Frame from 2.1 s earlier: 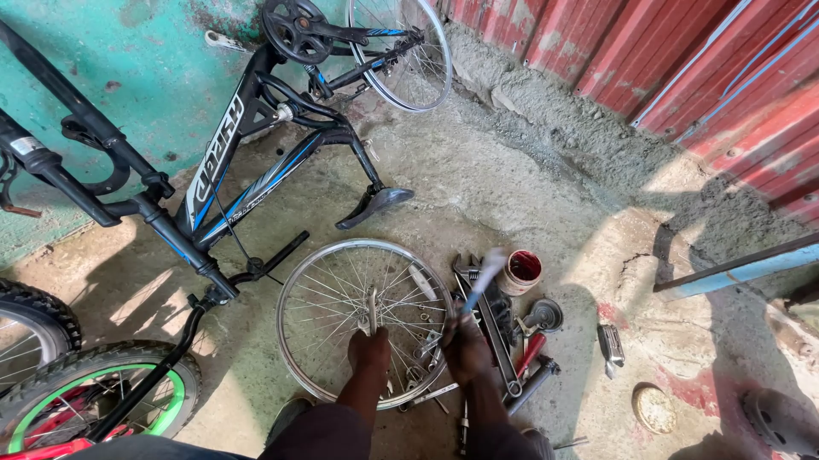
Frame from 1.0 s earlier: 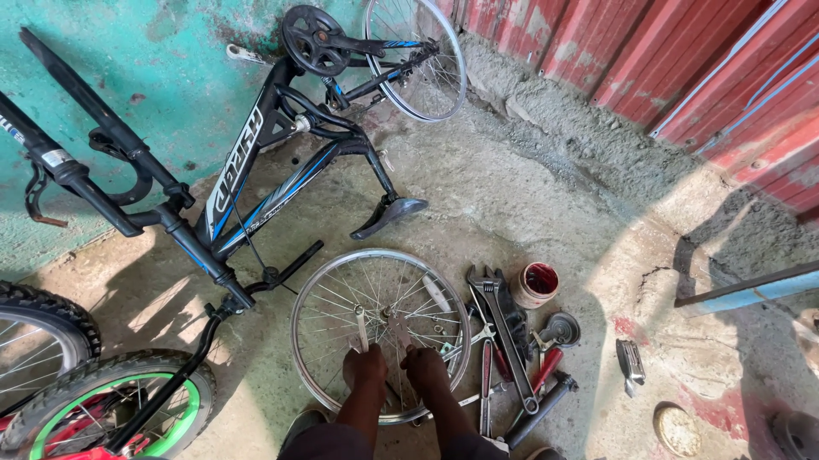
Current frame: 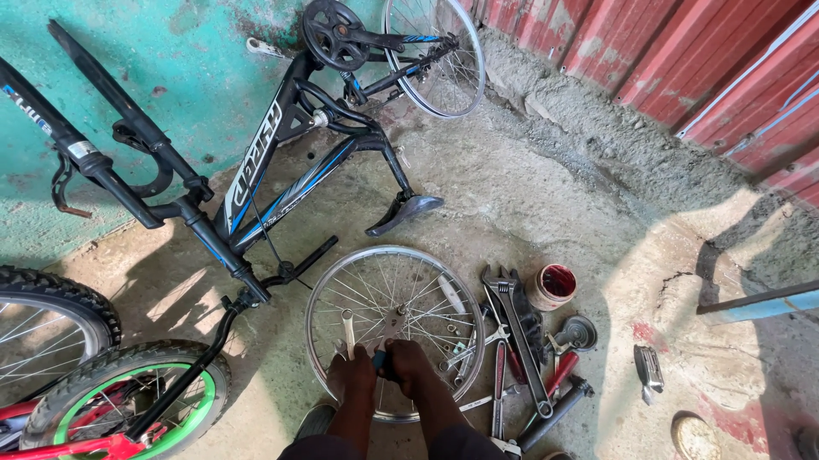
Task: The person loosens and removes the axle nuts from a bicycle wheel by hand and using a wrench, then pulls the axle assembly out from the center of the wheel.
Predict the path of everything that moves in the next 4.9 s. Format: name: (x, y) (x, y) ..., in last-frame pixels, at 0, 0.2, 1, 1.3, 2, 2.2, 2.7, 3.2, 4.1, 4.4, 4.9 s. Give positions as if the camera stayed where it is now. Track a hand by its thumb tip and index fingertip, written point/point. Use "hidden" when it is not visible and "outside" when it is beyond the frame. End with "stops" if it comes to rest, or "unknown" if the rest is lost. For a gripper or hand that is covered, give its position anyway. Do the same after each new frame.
large silver combination wrench: (349, 339) (343, 341) (345, 326) (352, 331) (435, 355) (460, 331) (469, 302) (439, 323) (484, 322) (509, 317) (531, 325)
left hand: (357, 343)/(346, 360) (351, 342)/(344, 362) (346, 342)/(358, 342) (353, 340)/(364, 355) (351, 327)/(352, 331) (353, 318)/(356, 327) (374, 338)/(372, 338) (374, 339)/(373, 334) (391, 343)/(389, 342) stops
right hand: (387, 339)/(379, 352) (386, 339)/(373, 349) (367, 346)/(362, 369) (358, 371)/(367, 383) (453, 381)/(443, 382) (468, 354)/(467, 359) (455, 319)/(454, 334) (424, 335)/(425, 359) (471, 340)/(472, 342) (497, 354)/(494, 367) (426, 343)/(426, 343)

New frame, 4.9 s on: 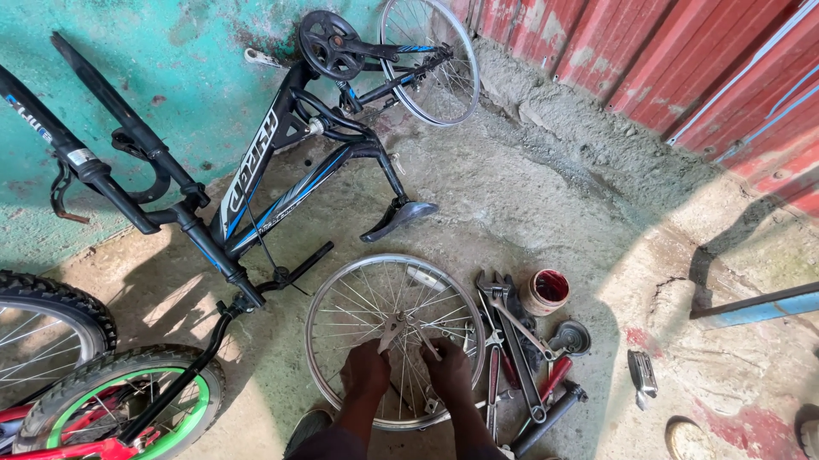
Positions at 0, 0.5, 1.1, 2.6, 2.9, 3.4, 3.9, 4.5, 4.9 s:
silver spoked bicycle wheel without tire: (395, 340) (395, 340) (395, 340) (399, 348) (396, 351) (357, 356) (345, 370) (340, 371) (358, 383)
flat cone wrench with blue handle: (386, 340) (388, 342) (387, 346) (390, 349) (392, 347) hidden hidden (358, 348) hidden
small silver combination wrench: (429, 345) (414, 344) (436, 310) (413, 339) (411, 336) (388, 329) (393, 347) (401, 373) (392, 381)
left hand: (386, 352)/(387, 349) (389, 352)/(387, 345) (388, 357)/(385, 351) (380, 374)/(380, 363) (388, 376)/(386, 366) (378, 350)/(372, 339) (339, 352)/(334, 354) (336, 357)/(331, 352) (355, 355)/(347, 351)
right hand: (422, 347)/(422, 347) (413, 354)/(418, 351) (464, 298)/(453, 298) (414, 345)/(414, 328) (414, 336)/(409, 327) (396, 335)/(397, 332) (382, 379)/(376, 381) (404, 371)/(400, 381) (415, 399)/(402, 396)

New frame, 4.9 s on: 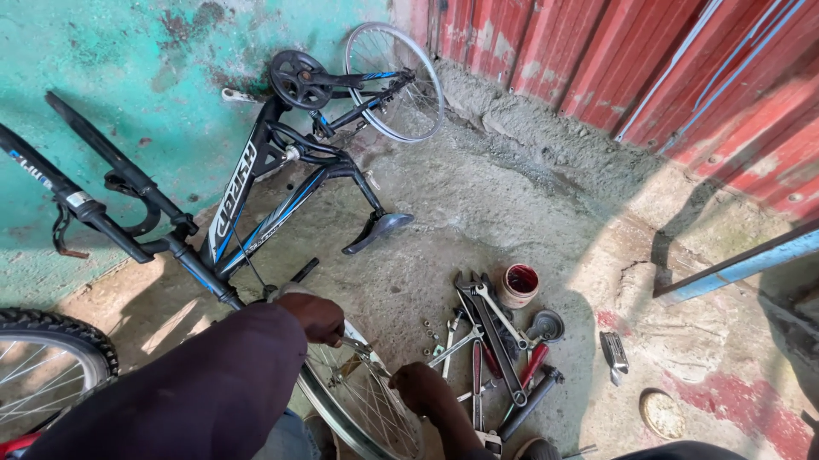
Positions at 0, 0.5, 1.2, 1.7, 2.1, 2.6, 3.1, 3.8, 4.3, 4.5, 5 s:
silver spoked bicycle wheel without tire: (346, 373) (340, 372) (343, 378) (344, 382) (344, 382) (338, 382) (332, 384) (340, 382) (328, 376) (330, 384) (338, 389)
small silver combination wrench: (380, 372) (378, 373) (378, 365) (379, 368) (370, 364) (377, 365) (365, 365) (371, 365) (362, 367) (366, 366) (374, 372)
left hand: (339, 345)/(332, 343) (334, 335)/(330, 334) (336, 336)/(329, 331) (340, 348)/(312, 330) (328, 369)/(323, 332) (322, 363)/(307, 337) (301, 364)/(292, 344) (322, 351)/(303, 344) (327, 354)/(306, 346) (333, 363)/(309, 358) (337, 367)/(312, 364)
right hand: (403, 387)/(391, 386) (383, 379)/(379, 377) (382, 370)/(377, 372) (381, 365)/(392, 384) (373, 367)/(388, 382) (386, 362)/(395, 388) (364, 368)/(373, 374) (373, 367)/(377, 374) (368, 372)/(372, 385) (370, 360)/(373, 386) (379, 364)/(379, 386)

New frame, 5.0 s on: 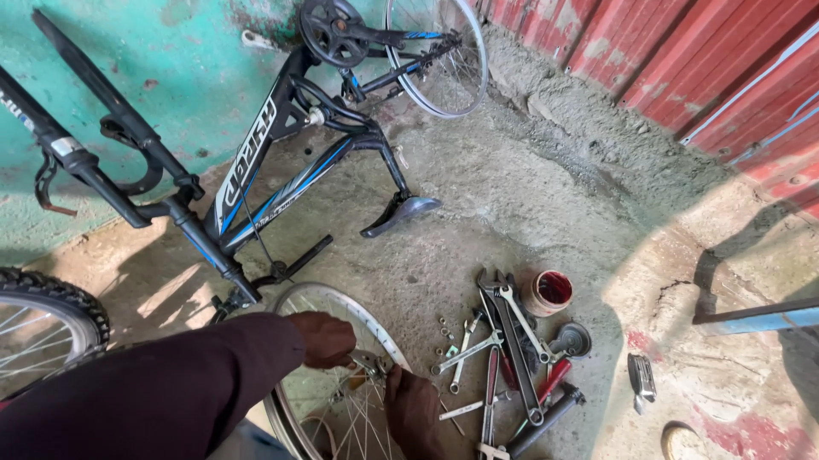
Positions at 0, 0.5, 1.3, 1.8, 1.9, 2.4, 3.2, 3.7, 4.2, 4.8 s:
right hand: (395, 367)/(391, 388) (399, 363)/(396, 379) (372, 345)/(377, 325) (536, 300)/(512, 274) (687, 327)/(643, 277) (692, 371)/(642, 304) (604, 335)/(550, 294) (578, 330)/(528, 297) (560, 327)/(514, 297) (565, 331)/(511, 298)

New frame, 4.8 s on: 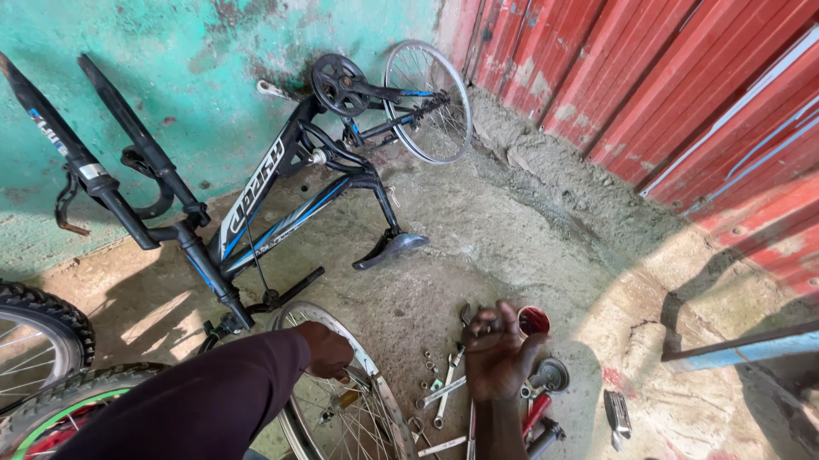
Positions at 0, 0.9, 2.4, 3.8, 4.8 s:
silver spoked bicycle wheel without tire: (342, 400) (345, 399) (355, 394) (360, 373) (356, 393)
flat cone wrench with blue handle: hidden hidden hidden (376, 347) (372, 367)
small silver combination wrench: hidden hidden (425, 371) (404, 368) (392, 381)
left hand: (347, 382)/(322, 369) (350, 383)/(322, 371) (354, 375)/(333, 366) (358, 352)/(348, 356) (363, 375)/(345, 369)
right hand: (549, 336)/(502, 307) (522, 353)/(510, 333) (413, 388)/(422, 394) (406, 370)/(403, 365) (397, 391)/(389, 391)

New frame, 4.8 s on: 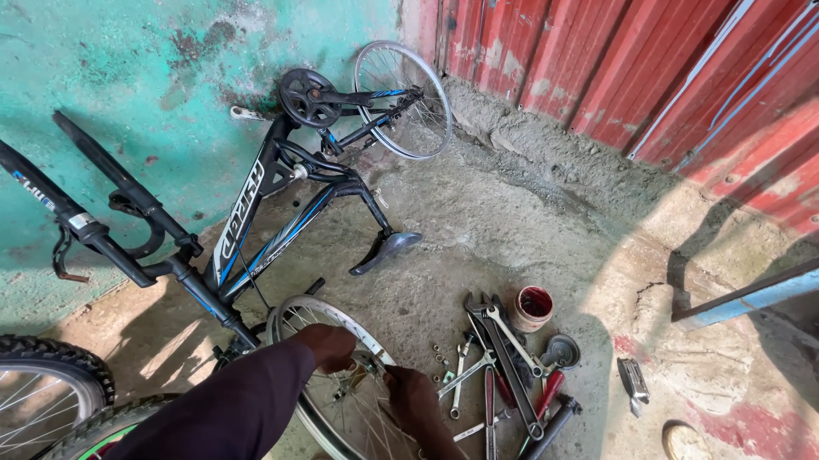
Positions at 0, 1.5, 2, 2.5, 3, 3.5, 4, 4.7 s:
silver spoked bicycle wheel without tire: (348, 383) (334, 374) (338, 374) (340, 377) (338, 381) stops
flat cone wrench with blue handle: (360, 356) (343, 350) (346, 350) (349, 352) (345, 358) (352, 357) (358, 355) (349, 359)
small silver combination wrench: (383, 368) (393, 358) (393, 358) (393, 358) (405, 366) (417, 374) (386, 384) (371, 383)
left hand: (352, 366)/(334, 362) (331, 358)/(316, 348) (333, 360)/(316, 348) (338, 361)/(322, 349) (337, 369)/(318, 358) (342, 368)/(331, 352) (344, 359)/(327, 358) (333, 366)/(319, 365)
right hand: (388, 376)/(382, 378) (541, 359)/(492, 316) (608, 438)/(565, 410) (458, 357)/(448, 362) (419, 388)/(410, 381) (418, 390)/(419, 385) (393, 396)/(391, 393) (383, 393)/(377, 387)

